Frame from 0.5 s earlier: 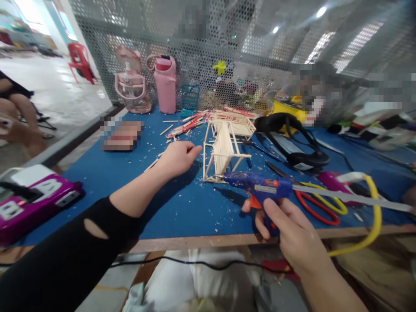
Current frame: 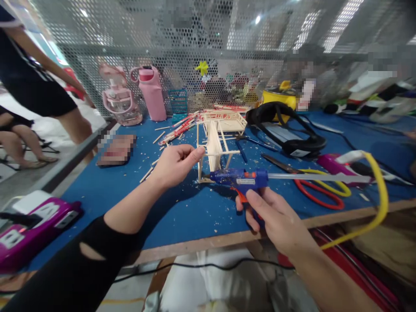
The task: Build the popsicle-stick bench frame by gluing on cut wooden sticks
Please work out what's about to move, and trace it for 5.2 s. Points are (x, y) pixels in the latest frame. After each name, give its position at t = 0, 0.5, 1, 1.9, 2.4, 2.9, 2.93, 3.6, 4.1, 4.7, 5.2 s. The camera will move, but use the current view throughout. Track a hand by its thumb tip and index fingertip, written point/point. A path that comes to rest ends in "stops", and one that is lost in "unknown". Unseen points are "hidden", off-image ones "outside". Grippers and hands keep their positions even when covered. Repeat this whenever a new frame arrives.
blue hot glue gun: (243, 180) (243, 179) (242, 177) (238, 177) (238, 176) (237, 184) (242, 186) (235, 121) (236, 134) stops
left hand: (203, 148)/(197, 164) (204, 149)/(197, 166) (205, 150)/(197, 167) (204, 149)/(196, 166) (205, 149)/(196, 166) (204, 151)/(197, 167) (202, 149)/(197, 164) (185, 137)/(183, 143) (215, 204)/(213, 209) (214, 222)/(215, 223) (197, 182)/(196, 176)
right hand: (246, 189)/(241, 200) (246, 187)/(245, 200) (244, 185)/(244, 198) (240, 187)/(241, 200) (240, 186)/(240, 200) (245, 197)/(242, 211) (251, 198)/(248, 210) (244, 130)/(238, 125) (226, 202)/(220, 203) (219, 223)/(219, 229) (210, 180)/(207, 182)

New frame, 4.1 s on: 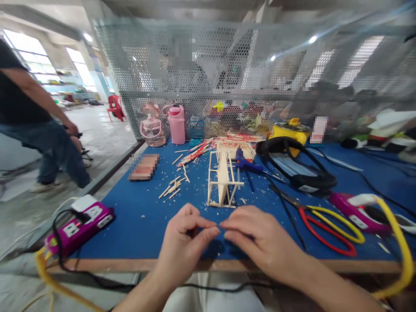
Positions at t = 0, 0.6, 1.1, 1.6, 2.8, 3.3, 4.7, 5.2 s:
wooden stick bench frame: (222, 178) (222, 178) (222, 178) (220, 176) (221, 178) (223, 179) (223, 176) (228, 171)
left hand: (218, 227)/(216, 230) (216, 243)/(217, 244) (205, 204)/(205, 199) (208, 204)/(209, 203) (208, 206)/(207, 194) (213, 205)/(209, 191) (211, 201)/(208, 202) (217, 189)/(212, 186)
right hand: (227, 226)/(222, 226) (220, 245)/(221, 251) (217, 204)/(214, 205) (214, 202)/(212, 203) (233, 217)/(238, 222) (242, 222)/(250, 236) (227, 190)/(227, 197) (232, 171)/(233, 182)

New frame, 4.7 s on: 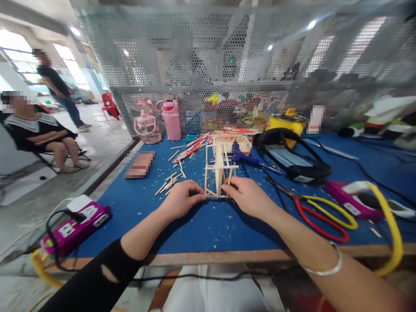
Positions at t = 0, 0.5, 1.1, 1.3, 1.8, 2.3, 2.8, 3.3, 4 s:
left hand: (207, 195)/(205, 197) (212, 183)/(208, 181) (213, 184)/(216, 186) (214, 186)/(218, 187) (217, 192)/(220, 189) (218, 196)/(220, 195) (218, 195)/(221, 194) (218, 196)/(221, 195) (206, 185)/(209, 189)
right hand: (223, 184)/(223, 191) (227, 165)/(228, 176) (226, 184)/(218, 180) (224, 177)/(220, 175) (229, 180)/(227, 186) (215, 181)/(221, 193) (215, 179)/(223, 193) (215, 183)/(223, 195) (252, 189)/(256, 208)

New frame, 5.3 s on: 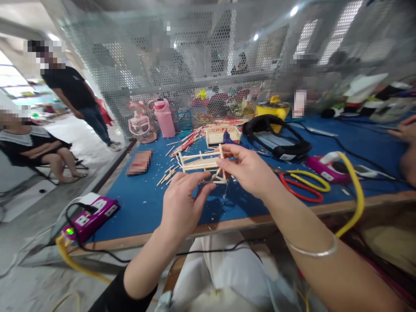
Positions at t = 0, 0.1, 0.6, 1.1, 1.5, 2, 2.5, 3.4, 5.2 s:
left hand: (212, 184)/(210, 175) (215, 182)/(213, 175) (213, 178)/(216, 174) (214, 178)/(216, 169) (217, 178)/(216, 174) (211, 178)/(216, 170) (211, 179)/(212, 171) (190, 152)/(186, 152) (171, 176)/(171, 180)
right hand: (214, 160)/(214, 149) (215, 160)/(214, 150) (216, 160)/(216, 150) (218, 159)/(218, 151) (217, 162)/(217, 154) (220, 159)/(218, 153) (220, 161)/(219, 153) (220, 175)/(223, 183) unknown

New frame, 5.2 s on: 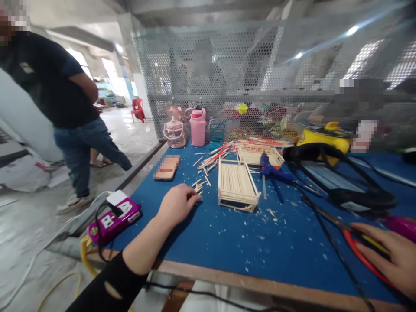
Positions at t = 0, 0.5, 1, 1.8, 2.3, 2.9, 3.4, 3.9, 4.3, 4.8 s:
red and yellow handled scissors: hidden hidden outside outside (315, 293) (293, 275) (287, 265) (406, 285) (369, 250) (385, 260)
short wooden stick: hidden (197, 189) (195, 195) (255, 238) (256, 235) (247, 231) (244, 236) (241, 241) (243, 219) (248, 216)
left hand: (199, 196)/(197, 198) (196, 196)/(196, 201) (192, 197)/(191, 198) (262, 247)/(258, 258) (258, 244)/(257, 258) (248, 240)/(250, 260) (248, 236)/(248, 252) (242, 243)/(243, 234) (240, 216)/(242, 220) (244, 215)/(247, 219)

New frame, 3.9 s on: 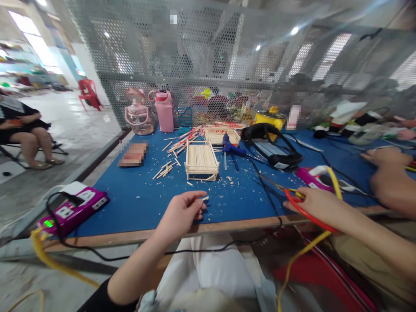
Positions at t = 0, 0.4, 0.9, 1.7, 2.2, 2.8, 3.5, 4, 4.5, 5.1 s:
red and yellow handled scissors: (296, 199) (282, 186) (288, 189) stops
short wooden stick: (205, 198) (206, 183) (211, 180) (208, 183) (206, 184) (211, 196) (208, 178) stops
left hand: (205, 200)/(207, 194) (204, 181)/(206, 185) (208, 181)/(210, 183) (182, 178)/(183, 177) (191, 182)/(192, 186) (208, 193)/(209, 199) (207, 179)/(211, 178) (212, 176)/(212, 178) (212, 175)/(212, 176) (202, 179)/(203, 178)
right hand: (287, 198)/(294, 205) (272, 185)/(278, 184) (212, 183)/(211, 184) (212, 179)/(211, 181) (215, 184)/(213, 184) (214, 198)/(211, 200) (212, 177)/(209, 177) (212, 178)/(209, 176) (214, 178)/(210, 176) (219, 174)/(216, 175)

